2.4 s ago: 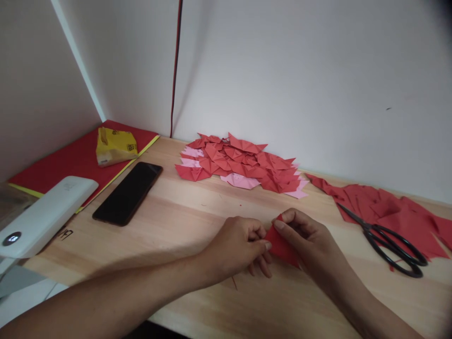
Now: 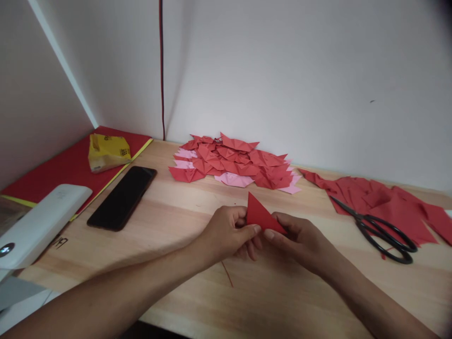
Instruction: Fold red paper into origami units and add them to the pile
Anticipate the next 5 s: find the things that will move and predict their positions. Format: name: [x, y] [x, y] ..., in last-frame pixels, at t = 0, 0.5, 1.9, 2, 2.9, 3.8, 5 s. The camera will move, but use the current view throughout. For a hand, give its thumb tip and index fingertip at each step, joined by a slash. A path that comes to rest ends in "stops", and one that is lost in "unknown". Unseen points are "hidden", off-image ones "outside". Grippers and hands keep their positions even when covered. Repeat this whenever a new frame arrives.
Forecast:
folded red paper triangle: [260, 215] [259, 215] [265, 223] [264, 220] [269, 224] [263, 218] [271, 224]
left hand: [267, 228]/[262, 230] [264, 227]/[260, 233] [259, 233]/[259, 240] [258, 232]/[257, 239] [258, 237]/[260, 246] [254, 226]/[254, 235] [261, 238]/[255, 248]
right hand: [263, 233]/[268, 242] [266, 230]/[266, 245] [264, 236]/[270, 253] [264, 235]/[272, 252] [261, 242]/[267, 253] [264, 232]/[272, 250] [262, 240]/[271, 255]

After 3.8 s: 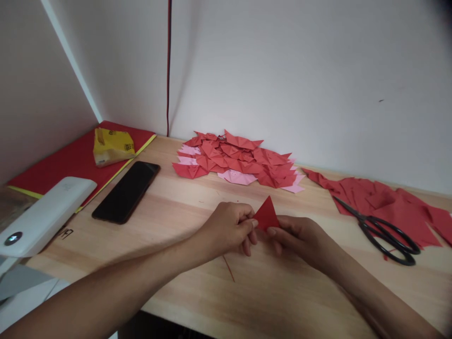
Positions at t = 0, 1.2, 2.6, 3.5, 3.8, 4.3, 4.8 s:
folded red paper triangle: [266, 216] [274, 222] [265, 207] [270, 248] [259, 234] [267, 244] [266, 243]
left hand: [257, 223]/[256, 232] [263, 235]/[258, 244] [258, 214]/[250, 226] [267, 231]/[262, 243] [257, 219]/[256, 231] [263, 227]/[264, 234] [262, 224]/[261, 235]
right hand: [266, 229]/[274, 247] [264, 237]/[273, 252] [268, 224]/[275, 244] [268, 224]/[271, 239] [267, 224]/[272, 242] [270, 223]/[283, 245] [269, 224]/[283, 243]

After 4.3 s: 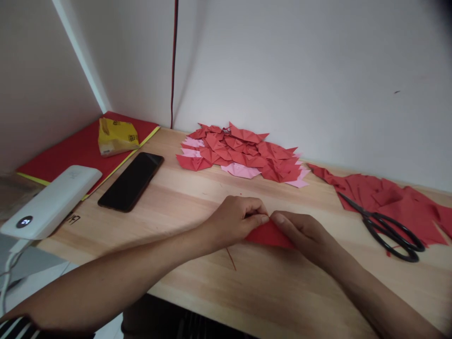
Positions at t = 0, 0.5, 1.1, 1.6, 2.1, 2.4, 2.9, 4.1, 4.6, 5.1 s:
folded red paper triangle: [269, 234] [268, 234] [273, 224] [277, 221] [268, 230] [267, 236] [264, 232] [260, 215] [258, 208] [263, 215]
left hand: [266, 218]/[266, 225] [265, 215]/[264, 226] [264, 213]/[259, 224] [264, 218]/[251, 226] [268, 210]/[262, 215] [265, 215]/[267, 224] [265, 211]/[262, 220] [258, 196]/[253, 206] [255, 189]/[250, 200] [264, 197]/[260, 206]
right hand: [274, 214]/[285, 237] [272, 216]/[285, 235] [279, 210]/[286, 227] [281, 206]/[288, 222] [276, 212]/[285, 229] [269, 218]/[277, 233] [267, 218]/[269, 230] [271, 210]/[285, 231] [281, 205]/[289, 229] [276, 211]/[279, 225]

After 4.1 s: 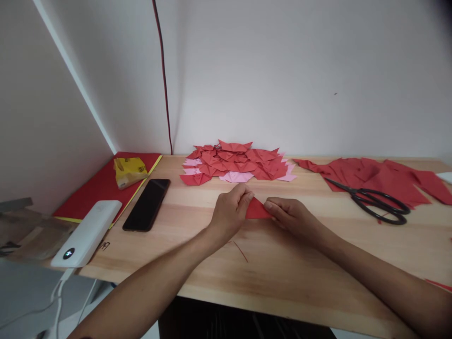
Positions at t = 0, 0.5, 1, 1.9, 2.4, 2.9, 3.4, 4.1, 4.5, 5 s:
folded red paper triangle: [256, 209] [254, 204] [258, 209] [267, 207] [258, 207] [253, 195] [260, 201] [255, 204] [255, 204] [257, 209]
left hand: [251, 194]/[249, 203] [247, 189]/[246, 198] [255, 193]/[255, 202] [264, 218]/[268, 192] [260, 211]/[259, 195] [257, 202]/[254, 192] [246, 211]/[260, 207] [252, 211]/[248, 216] [250, 209]/[246, 214] [248, 211]/[246, 218]
right hand: [264, 203]/[281, 219] [271, 198]/[284, 216] [268, 203]/[274, 214] [273, 204]/[278, 215] [271, 201]/[271, 204] [268, 212]/[256, 208] [269, 214]/[258, 215] [263, 206]/[270, 212] [263, 206]/[269, 211] [267, 207]/[273, 215]

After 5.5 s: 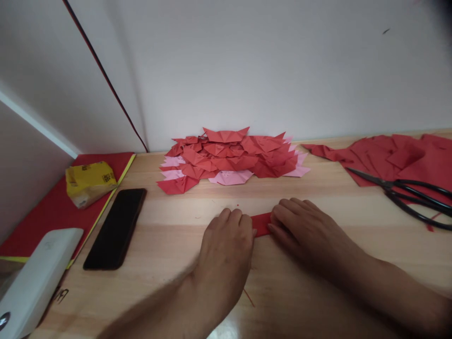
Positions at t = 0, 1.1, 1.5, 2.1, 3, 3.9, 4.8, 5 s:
left hand: [246, 230]/[246, 237] [254, 244]/[261, 221] [252, 244]/[260, 222] [254, 251]/[255, 235] [256, 253]/[256, 243] [261, 260]/[265, 236] [262, 264]/[266, 241] [262, 264]/[267, 242]
right hand: [272, 221]/[281, 231] [276, 222]/[278, 230] [281, 228]/[272, 228] [284, 261]/[261, 239] [305, 278]/[292, 241] [276, 279]/[264, 246] [298, 292]/[280, 251] [312, 294]/[290, 252]

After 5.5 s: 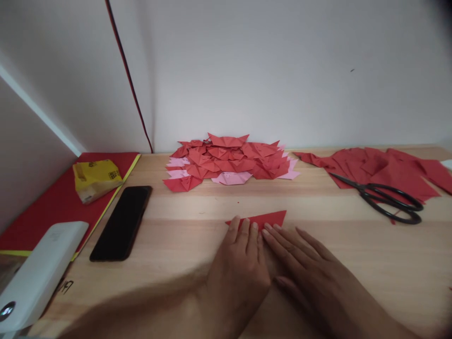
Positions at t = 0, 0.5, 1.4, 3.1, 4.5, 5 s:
left hand: [262, 252]/[263, 234] [257, 254]/[259, 238] [260, 238]/[251, 228] [254, 224]/[255, 229] [256, 228]/[256, 233] [256, 227]/[254, 232]
right hand: [278, 272]/[265, 239] [277, 271]/[265, 239] [272, 229]/[271, 225] unknown

